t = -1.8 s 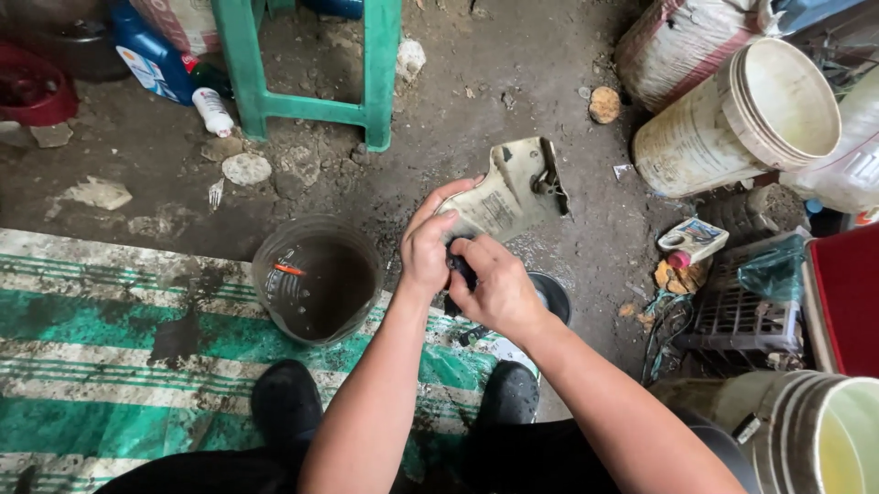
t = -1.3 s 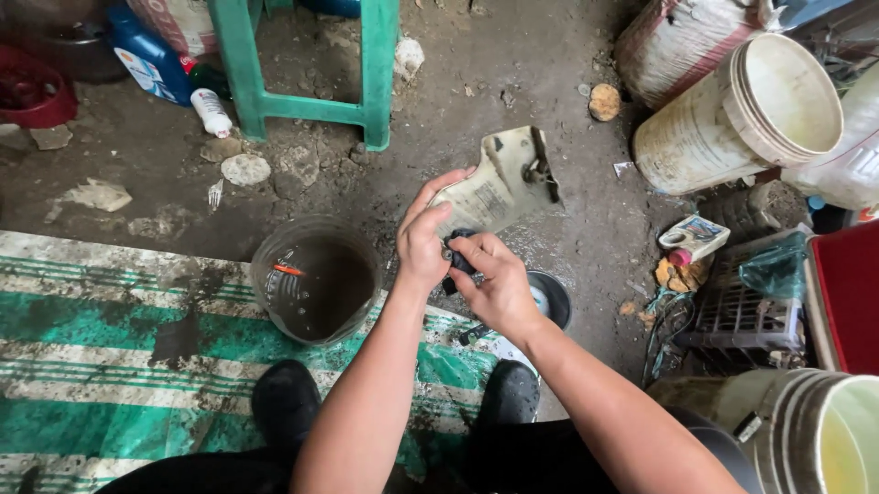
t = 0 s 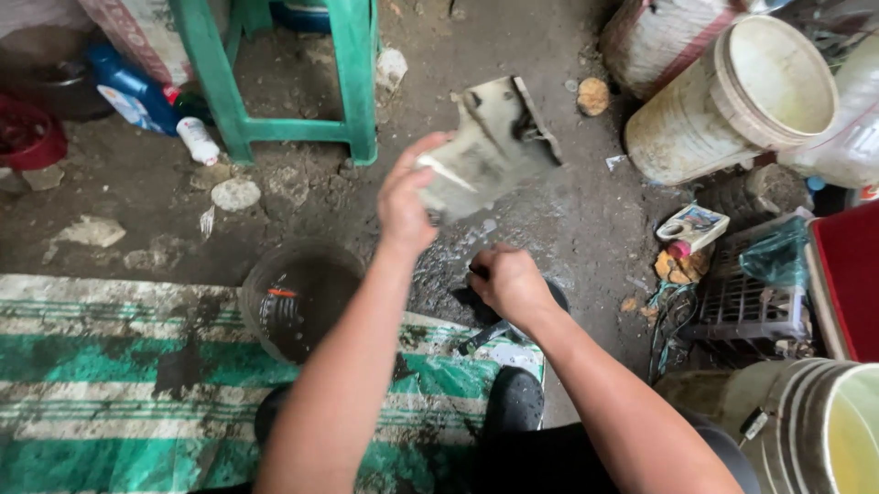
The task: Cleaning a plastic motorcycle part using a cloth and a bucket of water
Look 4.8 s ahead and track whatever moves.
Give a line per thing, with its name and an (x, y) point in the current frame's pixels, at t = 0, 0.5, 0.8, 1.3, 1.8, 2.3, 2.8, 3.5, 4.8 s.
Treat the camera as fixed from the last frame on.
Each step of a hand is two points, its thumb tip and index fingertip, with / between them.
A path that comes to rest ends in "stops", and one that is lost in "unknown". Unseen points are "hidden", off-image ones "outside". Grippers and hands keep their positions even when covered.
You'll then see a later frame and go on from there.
beige plastic motorcycle cover: (486, 151) (477, 145) (494, 145) (524, 163) (523, 155) (524, 150) (531, 165) (445, 221) (469, 262)
dark cloth rag: (475, 285) (462, 245) (458, 235) (470, 241) (471, 236) (474, 237) (472, 239) (483, 310) (488, 221)
left hand: (437, 180)/(443, 141) (417, 173)/(426, 133) (428, 172)/(436, 130) (466, 187)/(482, 138) (468, 191)/(479, 136) (464, 184)/(473, 128) (455, 190)/(462, 139) (352, 167)/(451, 133) (485, 191)/(498, 195)
right hand: (473, 276)/(475, 265) (494, 259)/(481, 219) (472, 221)/(482, 222) (459, 221)/(468, 216) (467, 220)/(471, 224) (468, 222)/(471, 219) (466, 228)/(474, 226) (472, 295)/(453, 278) (486, 201)/(498, 217)

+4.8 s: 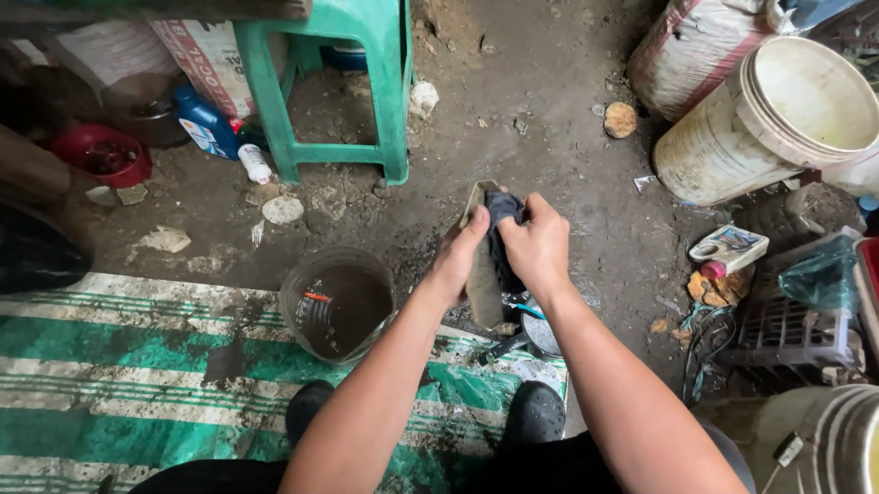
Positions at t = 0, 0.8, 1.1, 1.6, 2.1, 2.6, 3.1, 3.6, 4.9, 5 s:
beige plastic motorcycle cover: (482, 261) (481, 260) (482, 267) (465, 254) (477, 271) (492, 270) (482, 257) (495, 259) stops
dark cloth rag: (504, 226) (501, 232) (501, 239) (524, 231) (493, 224) (510, 223) (511, 228) (516, 226) (518, 236) (520, 236)
left hand: (494, 193)/(512, 200) (495, 221)/(496, 195) (495, 213)/(497, 196) (463, 204)/(480, 215) (488, 261)/(492, 222) (499, 269)/(504, 219) (492, 262)/(497, 220) (503, 270)/(509, 229) (508, 276)/(517, 251) (508, 277)/(520, 252)
right hand: (502, 207)/(514, 223) (502, 216)/(501, 223) (492, 224)/(499, 223) (527, 216)/(536, 224) (497, 226)/(496, 211) (507, 224)/(516, 212) (514, 237)/(513, 217) (513, 225)/(516, 214) (515, 235)/(514, 222) (517, 234)/(516, 222)

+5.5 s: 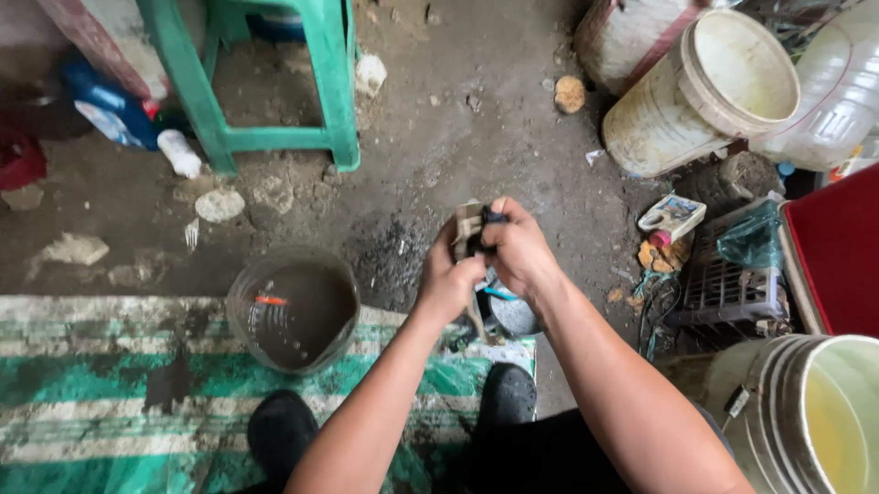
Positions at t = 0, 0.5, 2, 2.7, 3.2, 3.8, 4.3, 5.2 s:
beige plastic motorcycle cover: (468, 258) (464, 260) (460, 262) (457, 260) (435, 252) (459, 259) (439, 257) (440, 283)
dark cloth rag: (488, 225) (477, 219) (478, 221) (476, 220) (500, 208) (464, 208) (509, 208) (479, 231)
left hand: (479, 272)/(478, 221) (477, 264)/(470, 203) (476, 268)/(466, 209) (467, 253)/(465, 214) (442, 232)/(459, 200) (471, 266)/(472, 225) (430, 208)/(462, 203) (419, 206)/(492, 223)
right hand: (481, 237)/(487, 214) (467, 214)/(477, 208) (461, 221)/(473, 218) (483, 231)/(482, 198) (535, 214)/(517, 163) (462, 219)/(455, 195) (519, 180)/(505, 172) (475, 244)/(475, 225)

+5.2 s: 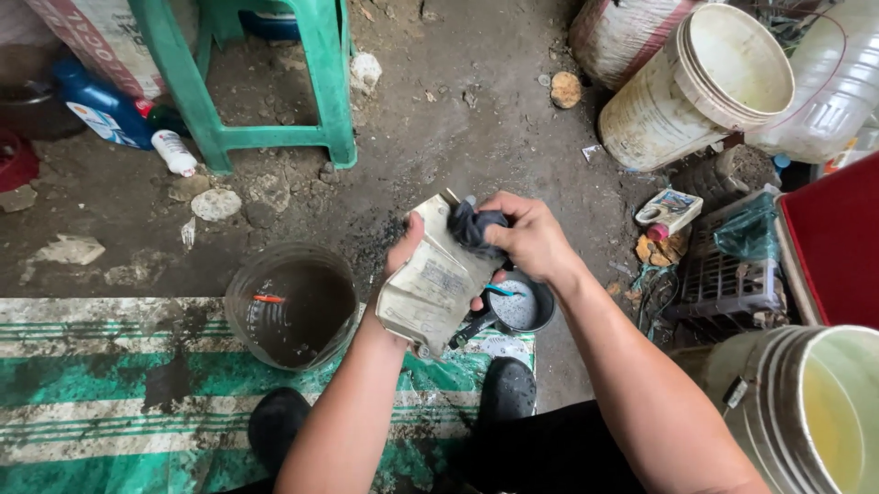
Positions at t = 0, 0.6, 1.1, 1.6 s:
beige plastic motorcycle cover: (437, 279) (433, 276) (427, 236) (452, 215)
dark cloth rag: (475, 226) (491, 215) (528, 212) (484, 228)
left hand: (415, 202)/(488, 218) (400, 195)/(490, 218) (436, 219)/(443, 200) (469, 233)/(400, 153)
right hand: (472, 240)/(471, 220) (492, 217)/(478, 197) (531, 210)/(514, 189) (482, 206)/(472, 202)

